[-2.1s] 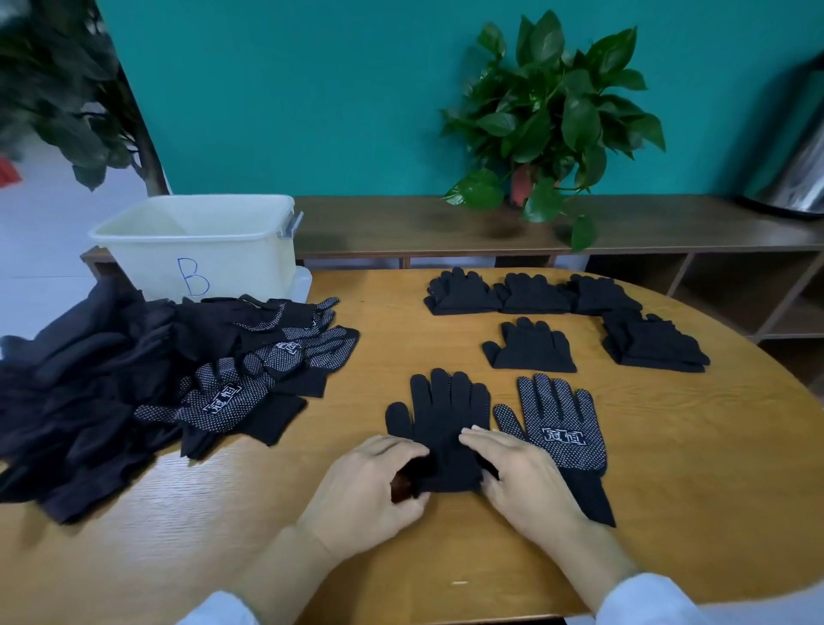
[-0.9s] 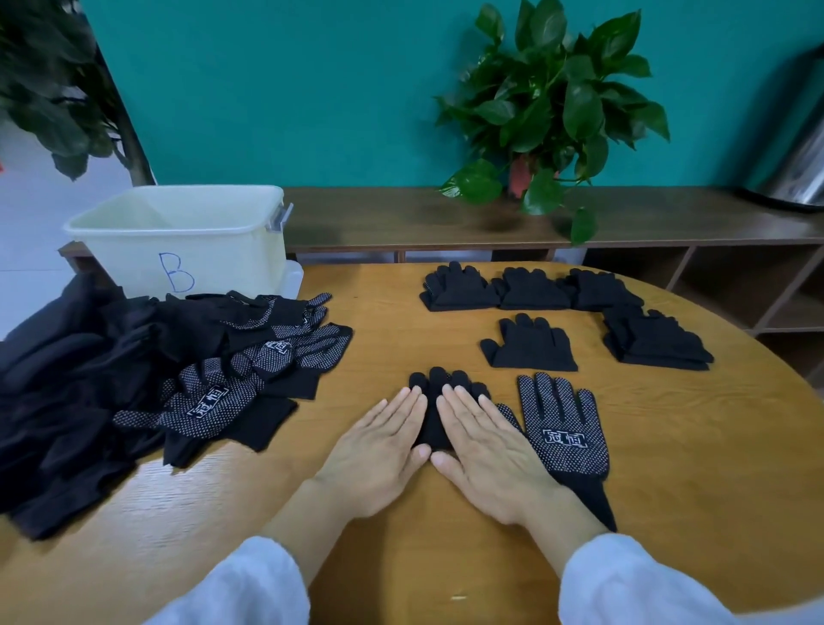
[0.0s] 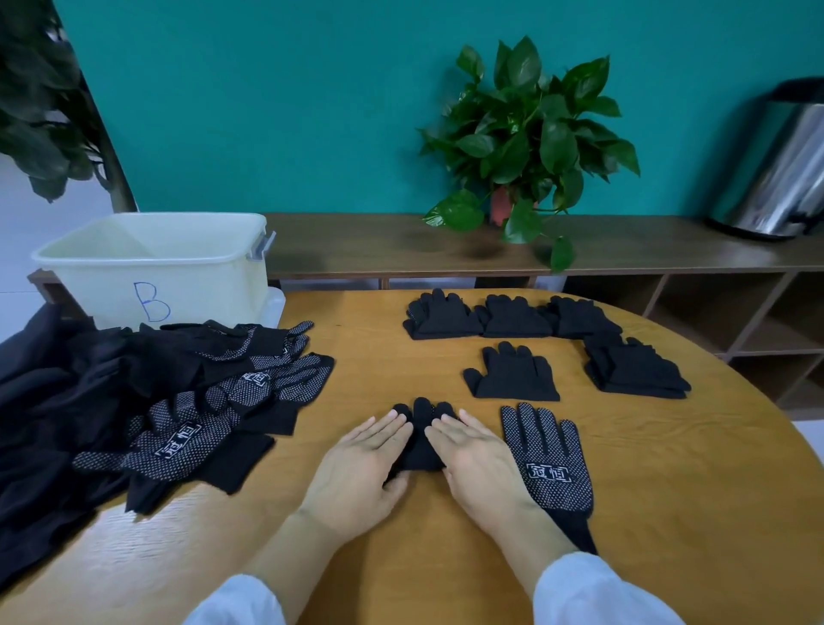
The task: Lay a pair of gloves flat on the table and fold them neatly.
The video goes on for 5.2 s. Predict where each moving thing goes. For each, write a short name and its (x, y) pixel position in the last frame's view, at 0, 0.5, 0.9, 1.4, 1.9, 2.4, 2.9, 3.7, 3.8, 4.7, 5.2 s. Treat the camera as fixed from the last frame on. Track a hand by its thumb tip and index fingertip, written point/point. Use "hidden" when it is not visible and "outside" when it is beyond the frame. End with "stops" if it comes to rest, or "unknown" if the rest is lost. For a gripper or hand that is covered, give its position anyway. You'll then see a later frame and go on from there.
pair of black knit gloves: (422, 436) (427, 411) (492, 339) (518, 310) (511, 367) (513, 369) (545, 358) stops
left hand: (405, 482)/(409, 438) (376, 468)/(411, 415) (467, 329)/(490, 293) (480, 318)/(501, 299) (473, 392)/(500, 359) (498, 402)/(493, 377) (538, 380)/(525, 361) (478, 384)/(476, 351) (460, 399)/(447, 367) (215, 455)/(221, 441) (270, 437)/(271, 414)
right hand: (451, 488)/(430, 447) (474, 450)/(447, 426) (532, 332)/(500, 315) (553, 326)/(531, 302) (544, 391)/(524, 360) (536, 394)/(521, 369) (553, 407)/(552, 374) (530, 394)/(528, 360) (512, 398)/(506, 360) (309, 472)/(304, 440) (292, 431)/(296, 434)

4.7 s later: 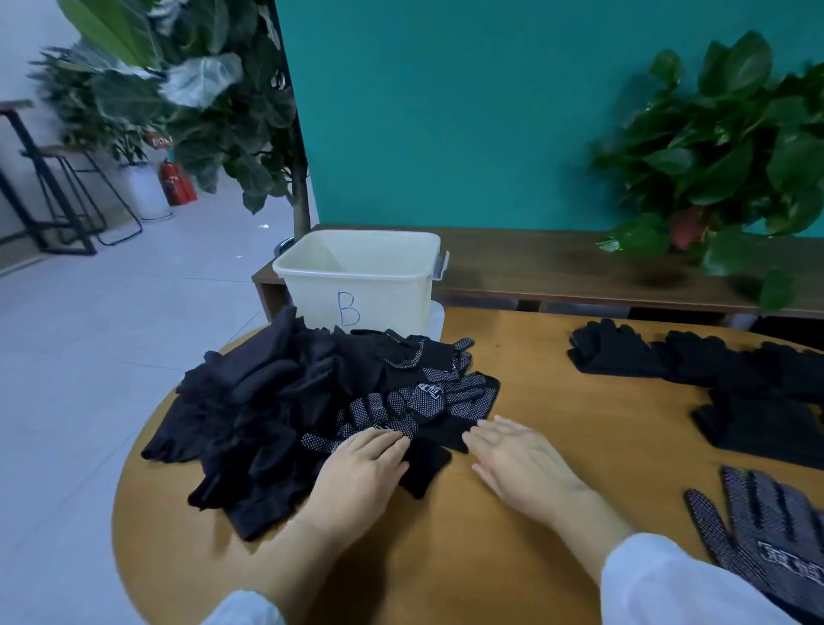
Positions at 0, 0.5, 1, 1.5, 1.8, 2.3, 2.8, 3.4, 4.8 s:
black dotted-palm glove: (440, 397) (443, 395) (472, 383) (476, 378) (545, 412) (643, 441) (656, 412) (735, 471) (798, 543)
left hand: (408, 461)/(408, 447) (449, 452)/(445, 428) (464, 361)/(458, 362) (457, 333)/(452, 335) (528, 370)/(514, 373) (640, 396)/(624, 400) (709, 386)/(690, 353) (757, 407)/(750, 418) (761, 582)/(803, 578)
right hand: (482, 495)/(478, 462) (466, 450)/(471, 454) (480, 370)/(477, 333) (496, 324)/(500, 337) (575, 366)/(586, 376) (697, 388)/(721, 409) (681, 361)/(710, 399) (786, 424)/outside outside/(807, 562)

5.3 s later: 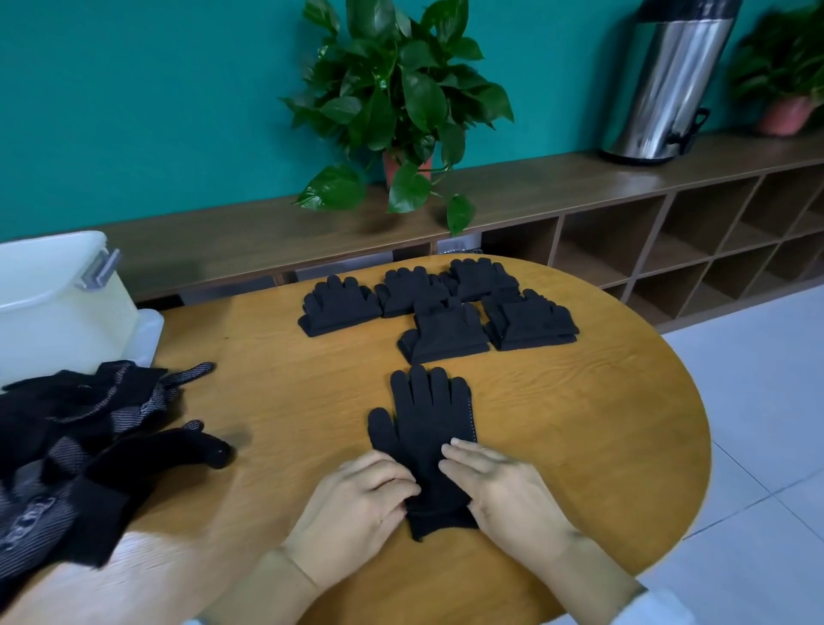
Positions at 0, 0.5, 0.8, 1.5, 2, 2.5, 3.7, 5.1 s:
black dotted-palm glove: hidden hidden hidden hidden hidden hidden (368, 465) (344, 384)
black dotted-palm glove: (430, 445) (382, 444) (385, 444) (381, 451) (381, 451) (381, 451) (378, 447) (355, 377)
left hand: (406, 503)/(420, 493) (354, 499)/(372, 491) (351, 501)/(371, 492) (365, 422)/(374, 373) (336, 423)/(323, 376) (342, 535)/(338, 445) (359, 522)/(361, 456) (325, 414)/(347, 364)
right hand: (487, 524)/(443, 484) (418, 467)/(401, 469) (415, 473)/(401, 476) (371, 415)/(386, 370) (396, 406)/(410, 362) (410, 486)/(416, 419) (424, 471)/(400, 439) (395, 395)/(355, 359)

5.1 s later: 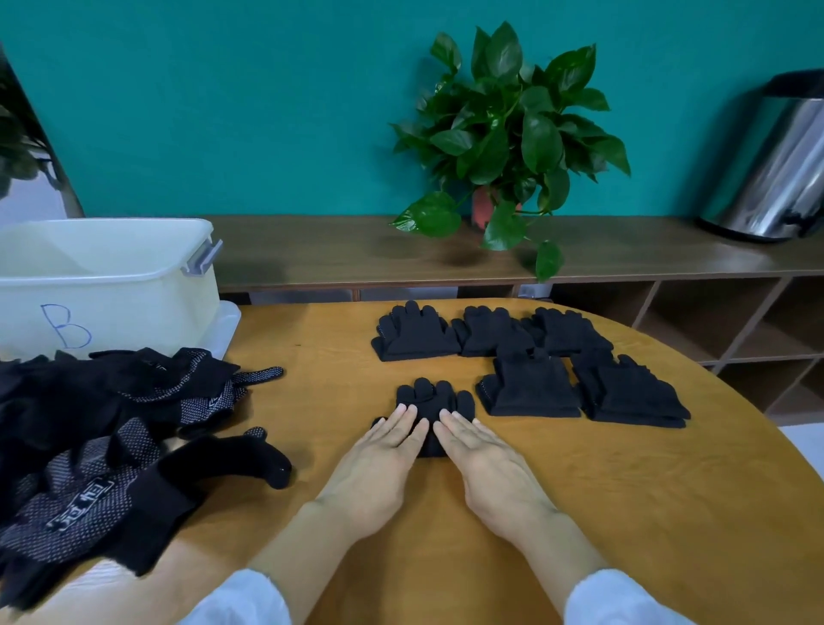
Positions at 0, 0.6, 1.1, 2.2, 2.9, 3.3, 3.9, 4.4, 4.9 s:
black dotted-palm glove: (430, 416) (421, 390) (422, 399) stops
black dotted-palm glove: (225, 459) (225, 459) (187, 473) (217, 466) (383, 438) (391, 387) (393, 611) (384, 582) (384, 582)
left hand: (393, 451)/(425, 401) (400, 432)/(407, 389) (88, 533)/(112, 496) (160, 430)/(79, 509) (357, 386)/(339, 406) (367, 380)/(346, 386) outside (383, 601)/(366, 532) (355, 599)/(350, 490)
right hand: (474, 447)/(437, 397) (442, 424)/(418, 387) (247, 493)/(215, 445) (210, 416)/(251, 453) (398, 395)/(448, 403) (416, 388)/(457, 395) outside outside/(409, 511) (398, 586)/(407, 482)

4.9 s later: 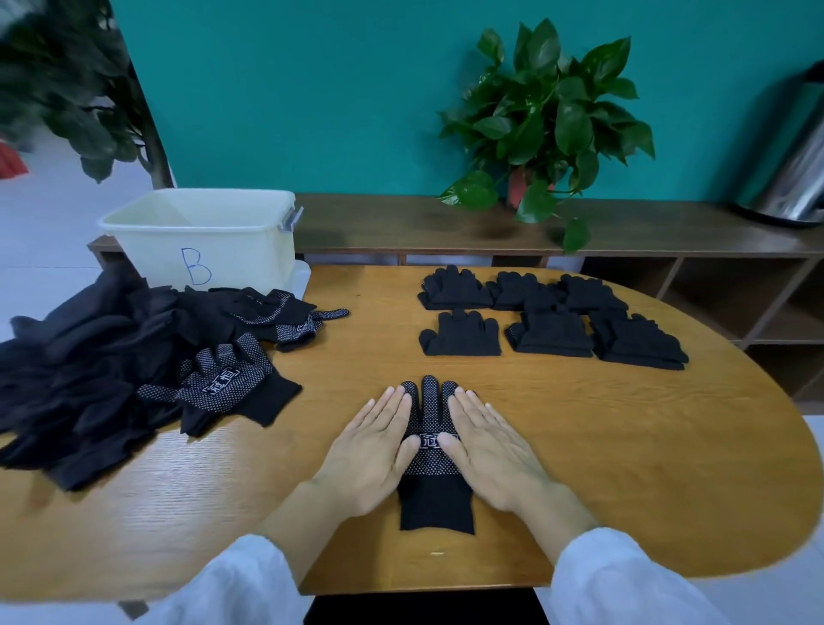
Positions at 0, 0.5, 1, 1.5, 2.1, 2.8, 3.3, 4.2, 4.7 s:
black dotted-palm glove: (223, 383) (223, 383) (223, 383) (229, 373) (257, 354) (345, 338) (327, 344) (426, 342) (436, 325)
left hand: (417, 436)/(408, 384) (281, 430)/(269, 386) (275, 416)/(265, 383) (254, 409)/(262, 393) (226, 347)/(238, 339) (327, 313)/(319, 307) (330, 303)/(340, 298) (396, 305)/(400, 306) (414, 313)/(418, 316)
right hand: (447, 429)/(450, 383) (360, 394)/(351, 362) (284, 390)/(270, 386) (282, 385)/(278, 392) (288, 345)/(278, 350) (352, 299)/(358, 309) (367, 302)/(360, 277) (432, 286)/(465, 314) (450, 305)/(479, 325)

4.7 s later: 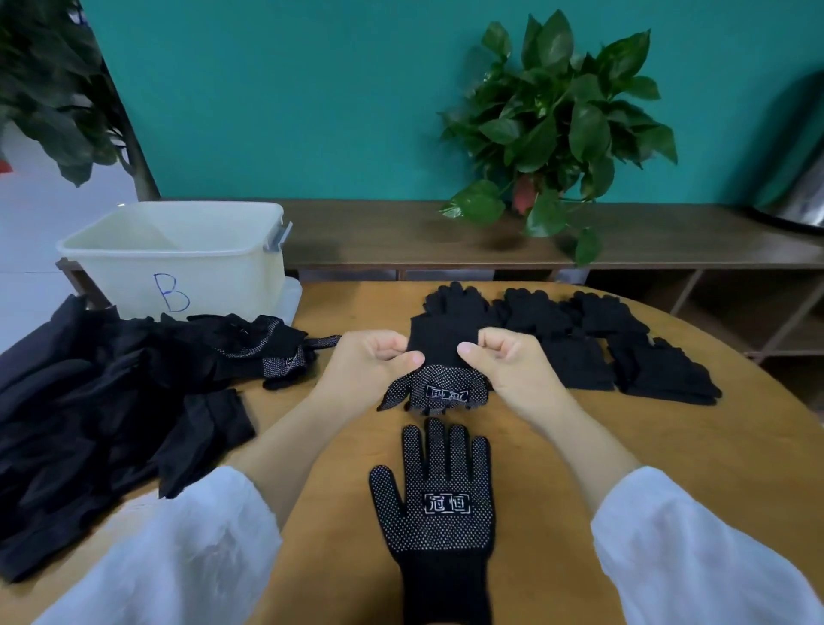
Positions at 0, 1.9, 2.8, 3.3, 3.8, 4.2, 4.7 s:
black dotted-palm glove: (444, 374) (439, 535) (439, 542) (436, 544) (436, 544) (436, 544) (436, 524)
left hand: (418, 356)/(423, 359) (400, 559)/(415, 559) (396, 599)/(421, 594) (434, 491)/(424, 427) (434, 572)/(423, 494) outside/(422, 595) (405, 605)/(411, 553)
right hand: (459, 346)/(493, 370) (471, 555)/(458, 561) (490, 609)/(457, 589) (438, 505)/(441, 440) (436, 571)/(429, 491) outside/(452, 548) (465, 578)/(455, 533)

